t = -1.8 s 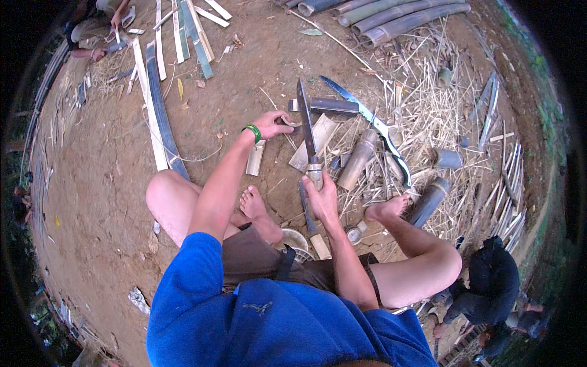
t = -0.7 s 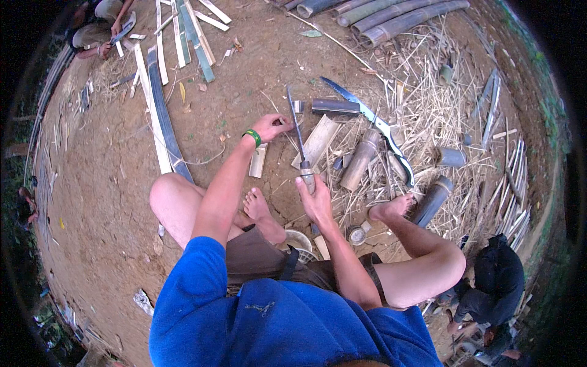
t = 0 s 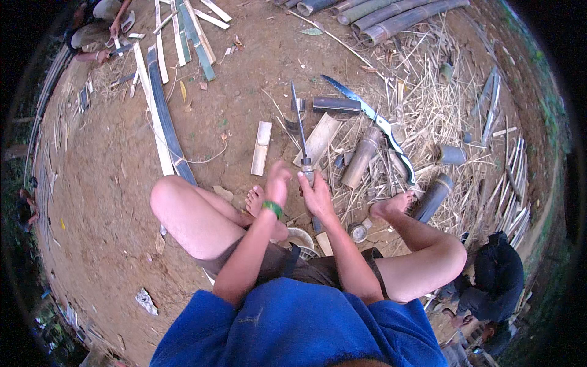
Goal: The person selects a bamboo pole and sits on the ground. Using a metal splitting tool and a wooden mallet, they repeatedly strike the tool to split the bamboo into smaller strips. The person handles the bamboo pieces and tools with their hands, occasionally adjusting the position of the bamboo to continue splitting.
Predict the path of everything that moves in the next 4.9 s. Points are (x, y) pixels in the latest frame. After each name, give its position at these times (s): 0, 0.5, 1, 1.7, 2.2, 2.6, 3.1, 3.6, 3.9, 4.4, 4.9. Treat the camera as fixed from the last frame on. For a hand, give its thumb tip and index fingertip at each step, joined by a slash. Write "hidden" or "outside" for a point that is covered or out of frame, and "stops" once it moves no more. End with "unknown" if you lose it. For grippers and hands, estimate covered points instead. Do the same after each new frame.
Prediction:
large knife with a wooden handle: (304, 145) (299, 146) (302, 148) (303, 143) (304, 147) (280, 129) (276, 132) (278, 129) (287, 131) (288, 128) (306, 148)
thick bamboo tube mallet: (361, 158) (361, 158) (365, 153) (432, 69) (321, 136) (475, 19) (407, 26) (423, 60) (352, 69) (377, 133) (359, 156)
left hand: (285, 170)/(280, 157) (313, 194)/(301, 168) (314, 187)/(306, 184) (311, 184)/(306, 181) (311, 179)/(304, 175) (259, 157)/(254, 151) (256, 156)/(254, 148) (256, 153)/(254, 148) (267, 159)/(262, 153) (271, 155)/(263, 149) (296, 158)/(291, 154)
right hand: (300, 175)/(308, 174) (294, 171)/(306, 171) (345, 168)/(369, 170) (343, 124)/(380, 89) (331, 155)/(352, 131) (412, 69)/(446, 43) (359, 101)/(387, 82) (338, 129)/(366, 107) (333, 133)/(353, 119) (359, 156)/(379, 153) (306, 150)/(302, 159)

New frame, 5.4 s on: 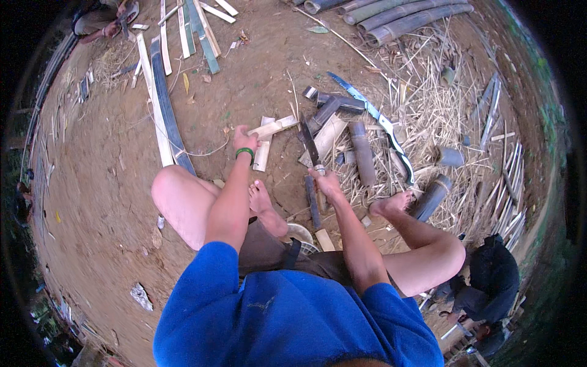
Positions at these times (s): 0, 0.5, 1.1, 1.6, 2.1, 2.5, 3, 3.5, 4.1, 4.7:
large knife with a wooden handle: (313, 154) (306, 142) (300, 149) (301, 147) (300, 147) (297, 144) (296, 141) (290, 146) (291, 143) (297, 139)
short split bamboo section: (273, 128) (283, 132) (286, 135) (285, 128) (285, 128) (283, 126) (286, 126) (275, 125) (282, 127) (282, 127)
left hand: (251, 132)/(247, 132) (283, 124)/(281, 123) (285, 127)/(285, 126) (288, 126)/(286, 124) (287, 125)/(285, 125) (279, 123)/(280, 121) (281, 141)/(278, 140) (280, 123)/(275, 119) (273, 125)/(270, 122) (325, 187)/(311, 172)
right hand: (307, 170)/(312, 178) (306, 163)/(308, 178) (302, 172)/(304, 183) (301, 171)/(304, 181) (301, 171)/(303, 185) (297, 167)/(301, 178) (297, 165)/(303, 174) (290, 172)/(304, 175) (296, 165)/(302, 176) (298, 159)/(310, 170)

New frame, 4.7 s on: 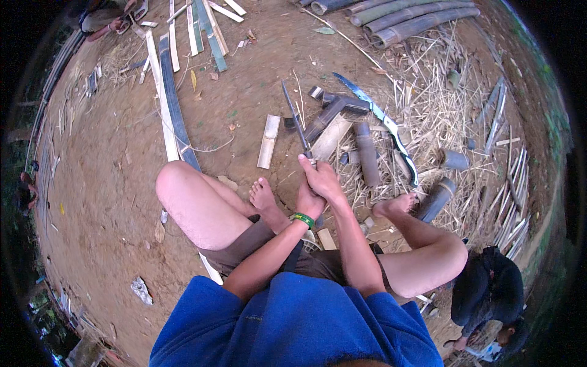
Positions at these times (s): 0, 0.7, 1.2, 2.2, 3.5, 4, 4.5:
large knife with a wooden handle: (302, 138) (301, 143) (303, 144) (270, 120) (280, 139) (299, 126) (393, 114)
thick bamboo tube mallet: (367, 154) (365, 135) (325, 103) (406, 34) (395, 86) (369, 154) (369, 154)
dark curved bamboo slat: (324, 119) (324, 119) (324, 119) (324, 119) (324, 119) (324, 119) (315, 107)
left hand: (329, 186)/(315, 171) (325, 193)/(317, 187) (324, 191)/(317, 186) (246, 145)/(240, 141) (258, 156)/(254, 152) (298, 148)/(291, 140) (363, 163)/(364, 129)
right hand: (302, 157)/(314, 169) (358, 161)/(376, 149) (338, 129)/(353, 102) (356, 96)/(392, 67) (344, 128)/(368, 116) (317, 149)/(312, 157) (369, 139)/(364, 145)

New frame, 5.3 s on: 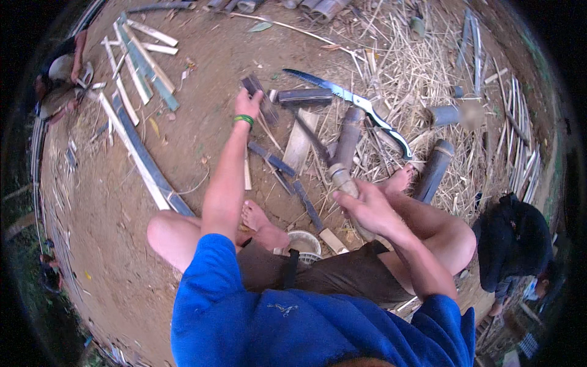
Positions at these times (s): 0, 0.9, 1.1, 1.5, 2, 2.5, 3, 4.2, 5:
large knife with a wooden handle: (330, 165) (287, 149) (271, 156) (269, 159) (269, 160) (272, 156) (270, 160) stops
thick bamboo tube mallet: (348, 139) (348, 139) (348, 139) (348, 139) (348, 139) (348, 139) (348, 139) (348, 139) (292, 71)
dark curved bamboo slat: (260, 98) (254, 139) (254, 142) (253, 144) (253, 142) (253, 142) (251, 144) (242, 153) (242, 153)
left hand: (262, 93)/(256, 92) (259, 137)/(254, 131) (259, 141)/(254, 136) (259, 141)/(254, 137) (261, 140)/(256, 136) (253, 133)/(254, 135) (252, 133)/(253, 137) (305, 205)/(294, 189) (300, 204)/(290, 189)
right hand: (335, 196)/(341, 196) (293, 179)/(301, 182) (277, 189)/(288, 184) (276, 192)/(285, 187) (277, 194)/(287, 186) (282, 193)/(288, 187) (280, 195)/(287, 192) (277, 197)/(295, 187) (306, 121)/(322, 87)

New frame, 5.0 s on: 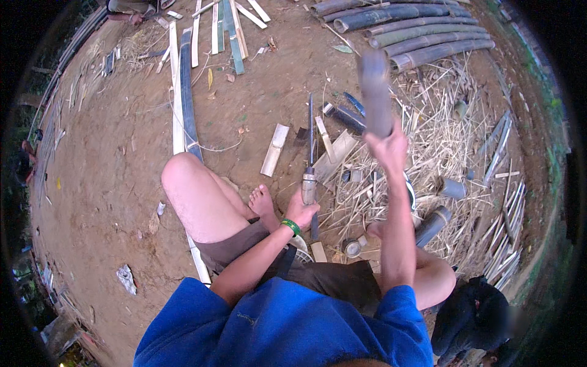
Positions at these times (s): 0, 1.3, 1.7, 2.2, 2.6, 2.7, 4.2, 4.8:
large knife with a wooden handle: (310, 158) (296, 130) (289, 129) (299, 135) (288, 146) (295, 145) (340, 142) (314, 162)
thick bamboo tube mallet: (376, 95) (424, 155) (437, 129) (354, 136) (385, 156) (351, 153) (378, 182) (378, 182)
left hand: (318, 205)/(314, 188) (265, 149)/(266, 140) (262, 151)/(264, 142) (262, 156)/(264, 145) (260, 164)/(260, 153) (264, 164)/(264, 157) (305, 139)/(305, 141) (303, 138)/(304, 136)
right hand: (368, 136)/(388, 119) (364, 154)/(388, 142) (364, 140)/(388, 131) (354, 164)/(370, 158) (351, 164)/(376, 153) (349, 182)/(370, 174) (328, 172)/(331, 178) (309, 197)/(315, 200)

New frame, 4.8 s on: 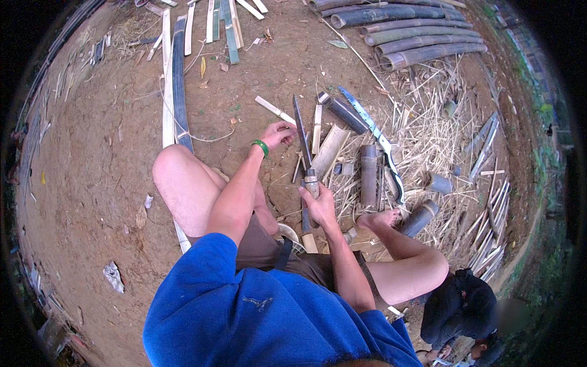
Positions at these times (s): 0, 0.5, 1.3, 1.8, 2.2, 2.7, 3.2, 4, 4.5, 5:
large knife with a wooden handle: (306, 154) (306, 152) (304, 146) (299, 145) (301, 143) (296, 144) (297, 144) (279, 138) (280, 131) (275, 133)
thick bamboo tube mallet: (369, 175) (369, 175) (369, 175) (369, 175) (370, 149) (347, 79) (405, 131) (338, 129) (366, 107) (387, 90)
left hand: (294, 130)/(295, 128) (293, 129)/(295, 127) (314, 203)/(300, 179) (306, 191)/(300, 181) (306, 192)/(301, 184) (301, 186)/(295, 180) (302, 188)/(298, 182) (251, 159)/(251, 152) (255, 151)/(257, 145) (247, 154)/(249, 150)
right hand: (302, 189)/(307, 192) (300, 187)/(305, 190) (296, 175)/(302, 182) (333, 167)/(348, 172) (358, 172)/(374, 169) (353, 123)/(373, 100) (352, 147)/(372, 129) (337, 161)/(354, 152) (353, 145)/(371, 137) (353, 138)/(374, 127)

